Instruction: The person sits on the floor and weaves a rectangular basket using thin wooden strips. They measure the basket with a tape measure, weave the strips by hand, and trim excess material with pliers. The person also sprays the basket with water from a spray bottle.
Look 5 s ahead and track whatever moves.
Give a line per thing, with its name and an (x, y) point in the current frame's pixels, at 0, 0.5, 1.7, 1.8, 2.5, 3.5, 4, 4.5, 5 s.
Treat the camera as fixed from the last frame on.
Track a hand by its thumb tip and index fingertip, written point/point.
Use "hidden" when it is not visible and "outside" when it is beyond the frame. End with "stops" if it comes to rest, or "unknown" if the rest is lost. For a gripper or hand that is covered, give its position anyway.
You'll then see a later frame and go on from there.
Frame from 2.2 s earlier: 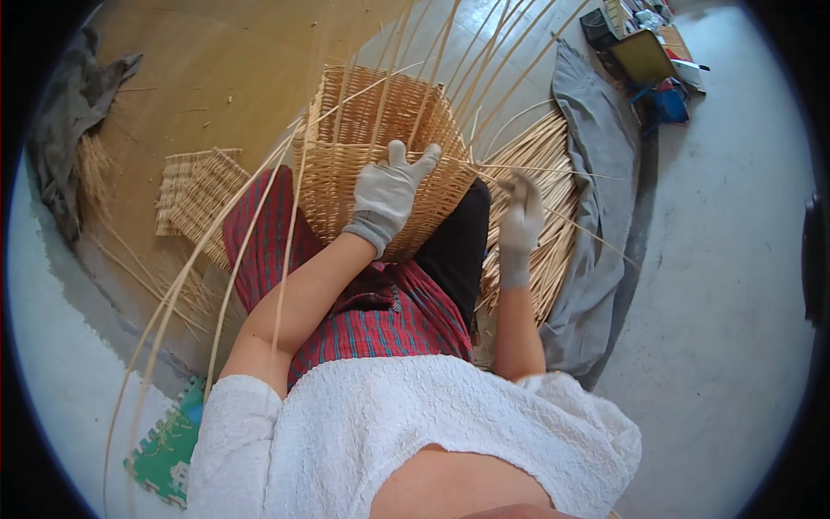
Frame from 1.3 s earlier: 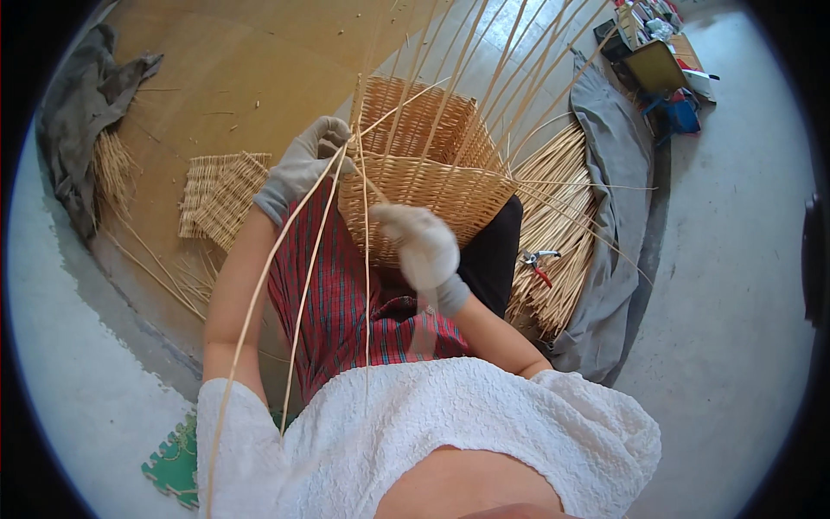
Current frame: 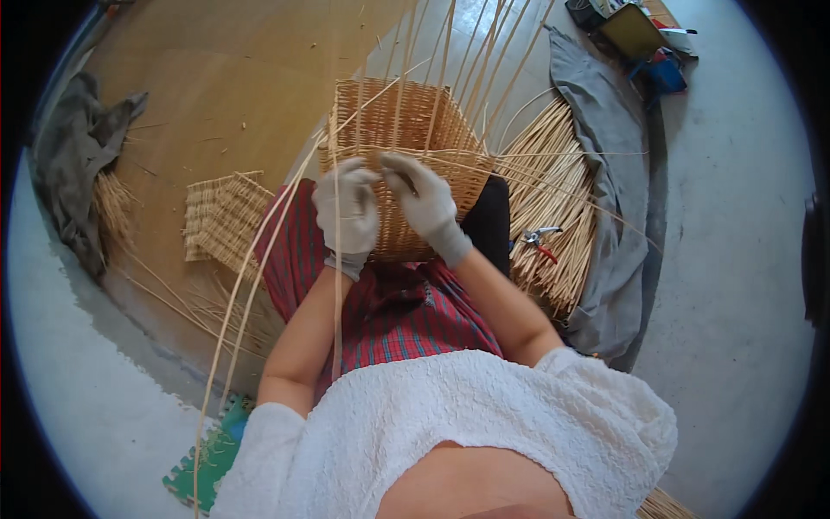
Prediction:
left hand: (380, 178)/(365, 148) (409, 170)/(427, 137) (327, 171)/(315, 152) (328, 172)/(314, 152) (361, 190)/(365, 147) (408, 180)/(405, 154) (314, 154)/(324, 138) (324, 154)/(327, 140) (332, 148)/(329, 147)
right hand: (398, 162)/(400, 139) (496, 144)/(513, 124) (348, 77)/(345, 68) (353, 76)/(352, 63) (425, 142)/(423, 132) (516, 187)/(519, 169) (311, 205)/(311, 174) (309, 218)/(310, 201) (394, 138)/(391, 123)

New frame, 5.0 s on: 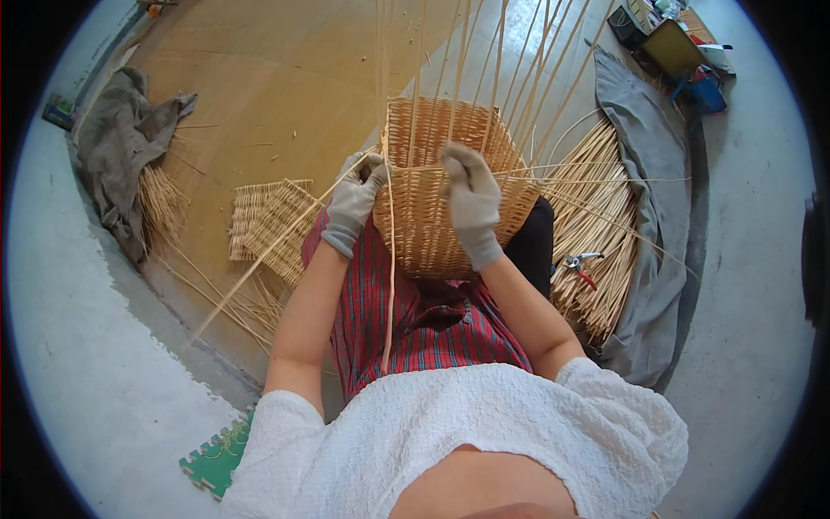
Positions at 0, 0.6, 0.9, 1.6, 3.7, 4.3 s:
woven wicker basket: (447, 184) (450, 186) (453, 181) (455, 177) (421, 155) (410, 148)
left hand: (386, 165)/(383, 164) (445, 195)/(450, 161) (449, 195)/(469, 161) (409, 177)/(390, 163) (369, 184)/(360, 175) (386, 184)/(373, 169)
right hand: (447, 160)/(445, 145) (500, 149)/(506, 127) (541, 180)/(548, 160) (426, 219)/(418, 208) (400, 286)/(401, 286) (392, 258)/(389, 248)

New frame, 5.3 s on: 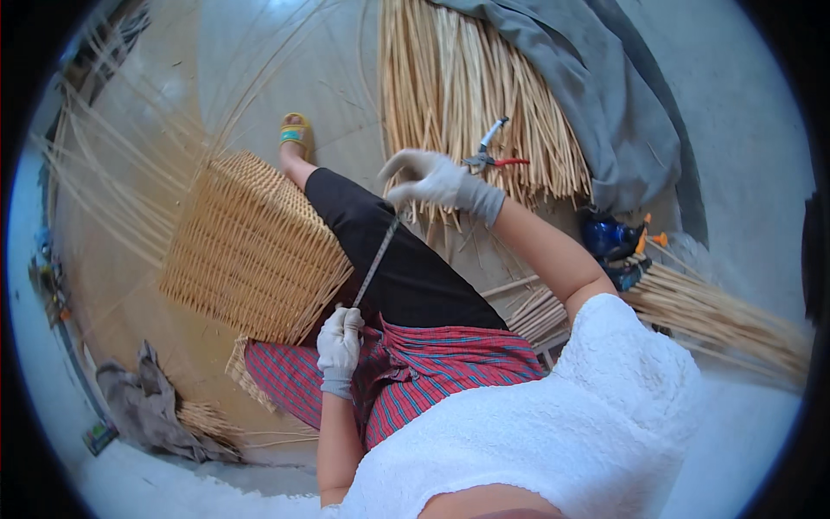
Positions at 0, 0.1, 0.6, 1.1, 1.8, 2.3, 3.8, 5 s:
woven wicker basket: (254, 249) (254, 249) (254, 249) (254, 249) (254, 249) (254, 249) (291, 290) (270, 353)
red-handled cutting pliers: (490, 153) (490, 153) (489, 164) (437, 265) (355, 222) (311, 223) (352, 351) (172, 330)
blue and white tape measure: (348, 331) (354, 340) (304, 302) (377, 306) (377, 293) (343, 323) hidden hidden
left hand: (353, 311)/(355, 315) (342, 313)/(349, 314) (271, 288)/(282, 280) (344, 292)/(355, 284) (347, 282)/(349, 273) (309, 311)/(320, 307) (281, 345)/(253, 351) (347, 363)/(341, 358)
right hand: (395, 196)/(395, 179) (438, 166)/(443, 147) (487, 174)/(486, 157) (441, 269)/(425, 249) (355, 250)/(354, 236) (319, 240)/(321, 232) (357, 365)/(347, 313) (194, 314)/(170, 278)

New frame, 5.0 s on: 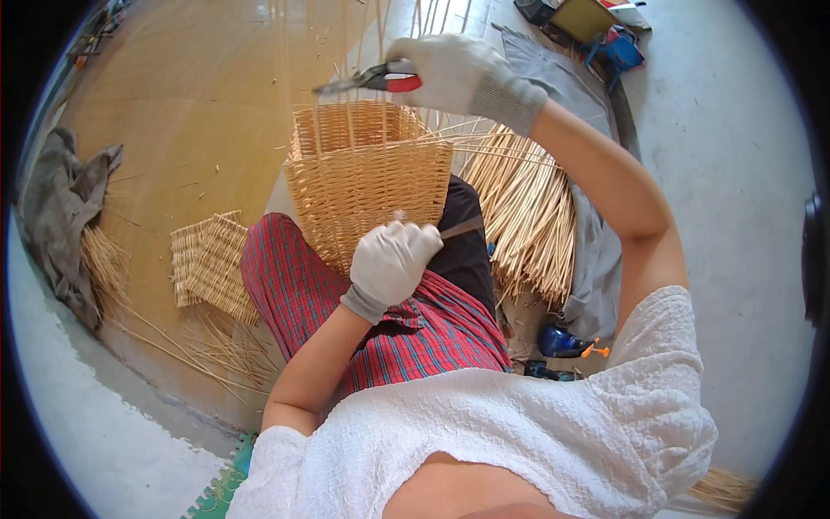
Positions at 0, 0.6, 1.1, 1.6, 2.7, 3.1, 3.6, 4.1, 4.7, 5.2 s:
woven wicker basket: (367, 184) (376, 183) (372, 180) (375, 175) (367, 168) (367, 168) (367, 168) (360, 177) (352, 159) (356, 153)
red-handled cutting pliers: (373, 80) (437, 193) (449, 186) (459, 178) (535, 245) stops
blue and white tape measure: hidden hidden hidden hidden (298, 211) (246, 367) (370, 239) (408, 217) (399, 256) (400, 257)
left hand: (425, 238)/(426, 230) (382, 163)/(388, 145) (381, 153)/(383, 139) (407, 161)/(415, 137) (291, 160)/(297, 161) (214, 328)/(225, 331) (380, 229)/(371, 235) (314, 196)/(278, 174) (311, 164)/(279, 151) (312, 166)/(284, 153)
right hand: (400, 95)/(406, 68) (416, 208)/(418, 224) (427, 202)/(426, 218) (435, 190)/(430, 203) (493, 191)/(491, 182) (365, 258)/(353, 247) (379, 230)/(369, 214) (398, 190)/(394, 208) (390, 230)/(392, 250) (390, 234)/(394, 252)

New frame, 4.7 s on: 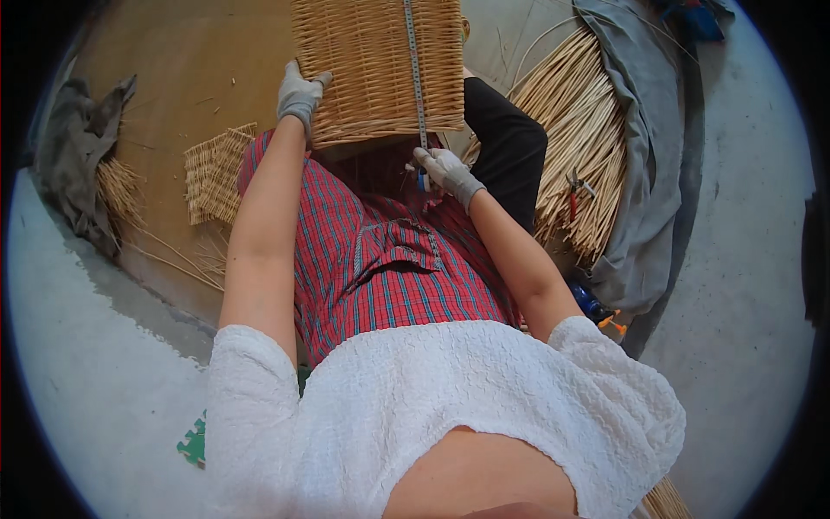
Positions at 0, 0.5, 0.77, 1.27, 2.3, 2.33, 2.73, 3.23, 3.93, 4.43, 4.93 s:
woven wicker basket: (380, 67) (383, 62) (379, 57) (384, 57) (381, 97) (382, 99) (384, 102) (384, 102) (384, 102) (384, 102) (318, 90)
blue and white tape measure: (423, 178) (424, 180) (410, 186) (400, 183) (486, 157) (495, 155) (533, 110) (528, 61) (521, 60) (535, 68) (410, 105)
left hand: (328, 73)/(294, 60) (329, 75)/(298, 62) (329, 80)/(296, 66) (332, 75)/(301, 60) (310, 123)/(284, 110) (304, 118)/(278, 108) (264, 87)/(262, 70) (273, 72)/(269, 68) (272, 80)/(267, 76) (258, 93)/(244, 84) (391, 114)/(342, 71)
right hand: (415, 149)/(417, 171) (415, 152)/(419, 172) (401, 158)/(398, 177) (390, 158)/(388, 178) (477, 133)/(470, 149) (485, 133)/(480, 149) (521, 104)/(530, 109) (514, 56)/(521, 58) (507, 56)/(517, 59) (519, 64)/(518, 56) (389, 70)/(388, 88)

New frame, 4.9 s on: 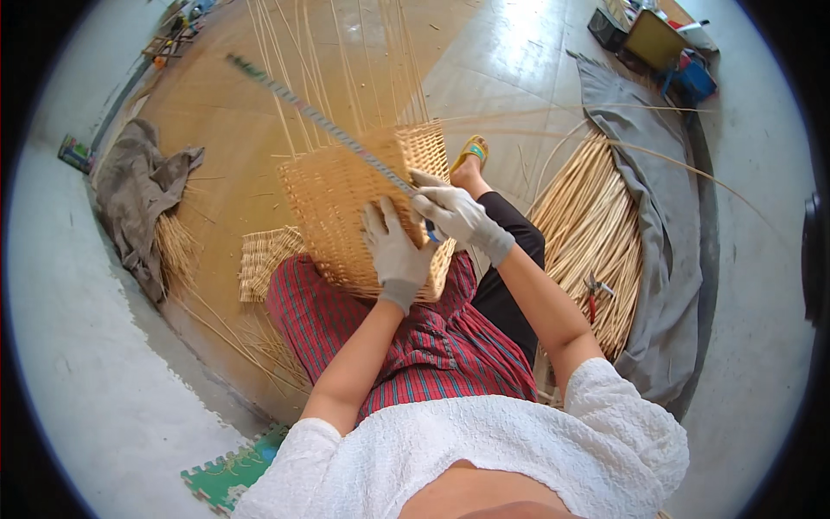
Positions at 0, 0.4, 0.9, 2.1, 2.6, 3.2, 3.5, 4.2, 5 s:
woven wicker basket: (366, 210) (352, 186) (393, 197) (418, 230) (411, 225) (417, 225) (419, 224) (409, 227) (401, 213)
blue and white tape measure: (433, 230) (445, 226) (473, 212) (490, 348) stops
left hand: (423, 234)/(384, 197) (317, 196)/(287, 168) (341, 221)/(314, 183) (344, 223)/(326, 215) (326, 245)/(311, 241) (361, 236)/(378, 201) (365, 228)/(367, 197) (456, 226)/(468, 194) (490, 208)/(479, 204)
right hand: (419, 200)/(419, 214) (434, 200)/(432, 197) (461, 176)/(456, 172) (385, 199)/(384, 173) (344, 311)/(335, 299) (424, 171)/(423, 157) (423, 151)/(426, 118) (513, 180)/(517, 174) (485, 175)/(477, 174)

